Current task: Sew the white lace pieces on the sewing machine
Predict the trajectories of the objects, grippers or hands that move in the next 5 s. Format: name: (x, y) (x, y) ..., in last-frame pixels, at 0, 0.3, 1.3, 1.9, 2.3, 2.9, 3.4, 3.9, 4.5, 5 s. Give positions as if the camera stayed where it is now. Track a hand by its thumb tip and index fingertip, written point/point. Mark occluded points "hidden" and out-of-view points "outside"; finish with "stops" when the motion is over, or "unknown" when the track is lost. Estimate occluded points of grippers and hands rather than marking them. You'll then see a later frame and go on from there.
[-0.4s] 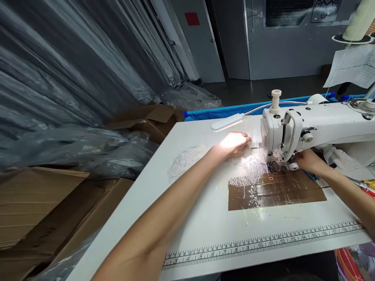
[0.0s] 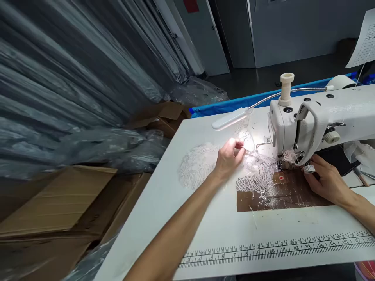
white lace piece: (257, 172) (256, 171) (261, 161) (265, 160) (265, 160) (265, 160) (265, 160) (265, 160) (264, 158) (270, 161)
white lace piece: (197, 165) (197, 165) (197, 165) (197, 165) (197, 165) (202, 170) (260, 206) (269, 224) (272, 202) (277, 200)
left hand: (240, 148)/(243, 148) (239, 148)/(241, 151) (253, 153)/(250, 149) (212, 151)/(212, 141) (219, 183)/(219, 185) (220, 178)/(218, 184) (251, 181)/(247, 182) (279, 197)/(275, 199) (256, 162)/(257, 159) (271, 153)/(269, 158)
right hand: (305, 167)/(297, 169) (305, 175)/(295, 177) (304, 176)/(292, 176) (303, 183)/(293, 185) (302, 187)/(291, 188) (302, 187)/(292, 189) (302, 186)/(290, 187) (299, 195)/(283, 183) (285, 185)/(282, 180) (298, 173)/(305, 182)

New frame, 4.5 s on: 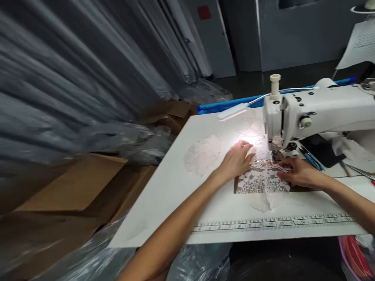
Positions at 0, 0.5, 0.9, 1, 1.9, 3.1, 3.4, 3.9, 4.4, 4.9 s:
white lace piece: (263, 183) (267, 181) (270, 181) (271, 182) (269, 187) (267, 168) (267, 167) (269, 167) (267, 171) (269, 170)
left hand: (253, 153)/(255, 151) (267, 146)/(266, 151) (269, 190)/(269, 178) (268, 182)/(269, 175) (272, 174)/(273, 170) (270, 178)/(270, 179) (271, 176)/(271, 179) (269, 174)/(273, 176) (268, 181)/(273, 164) (265, 167)/(266, 170)
right hand: (278, 173)/(276, 170) (289, 163)/(296, 171) (285, 166)/(282, 170) (285, 166)/(283, 170) (277, 178)/(276, 179) (280, 173)/(272, 168) (284, 170)/(274, 166) (283, 172)/(272, 166) (281, 175)/(271, 167) (285, 180)/(274, 179)

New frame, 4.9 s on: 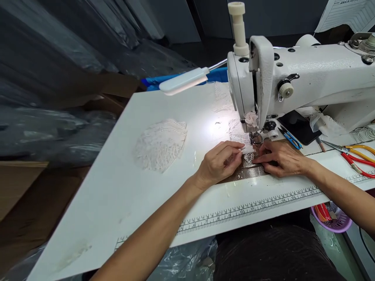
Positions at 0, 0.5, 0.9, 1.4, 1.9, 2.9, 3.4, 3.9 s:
left hand: (240, 153)/(242, 156) (245, 160)/(249, 159) (244, 158)/(249, 157) (244, 160)/(250, 160) (246, 160)/(250, 161) (249, 158)/(252, 145) (247, 161)/(249, 150) (248, 154)/(250, 147)
right hand: (264, 163)/(251, 164) (261, 167)/(250, 165) (261, 167)/(251, 165) (261, 166)/(250, 165) (262, 158)/(250, 156) (262, 162)/(248, 160) stops

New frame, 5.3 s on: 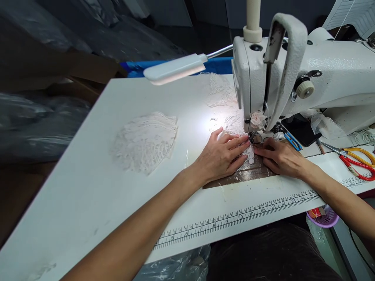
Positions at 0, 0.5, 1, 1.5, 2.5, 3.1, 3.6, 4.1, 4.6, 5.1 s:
white lace piece: (245, 153) (245, 152) (245, 151) (245, 150) (245, 151) (245, 151) (245, 151) (242, 142) (240, 137) (240, 134)
left hand: (246, 154)/(251, 146) (246, 155)/(252, 146) (245, 155)/(252, 145) (246, 155)/(253, 146) (246, 155)/(252, 146) (245, 155)/(251, 146) (246, 154)/(250, 146) (247, 156)/(250, 151) (248, 149)/(249, 143) (250, 147)/(249, 139)
right hand: (261, 157)/(252, 151) (259, 161)/(250, 158) (260, 161)/(252, 159) (267, 151)/(255, 150) (261, 160)/(248, 155) (260, 159)/(249, 155) (261, 158)/(249, 155) (260, 157)/(248, 154) (259, 155)/(248, 147) (264, 151)/(256, 149)

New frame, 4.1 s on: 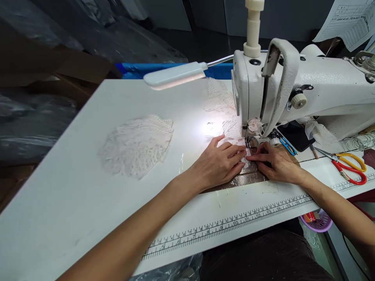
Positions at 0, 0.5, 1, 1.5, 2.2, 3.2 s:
white lace piece: (238, 147) (237, 141) (237, 139) (232, 133) (232, 137) (234, 138)
left hand: (244, 161)/(247, 155) (244, 154)/(245, 148) (246, 152)/(246, 144) (241, 144)/(241, 147) (244, 152)/(245, 155) (247, 154)/(247, 155)
right hand: (256, 162)/(245, 159) (255, 160)/(245, 151) (260, 156)/(252, 154) (260, 156)/(252, 154) (255, 163)/(245, 156) (279, 138)/(269, 136)

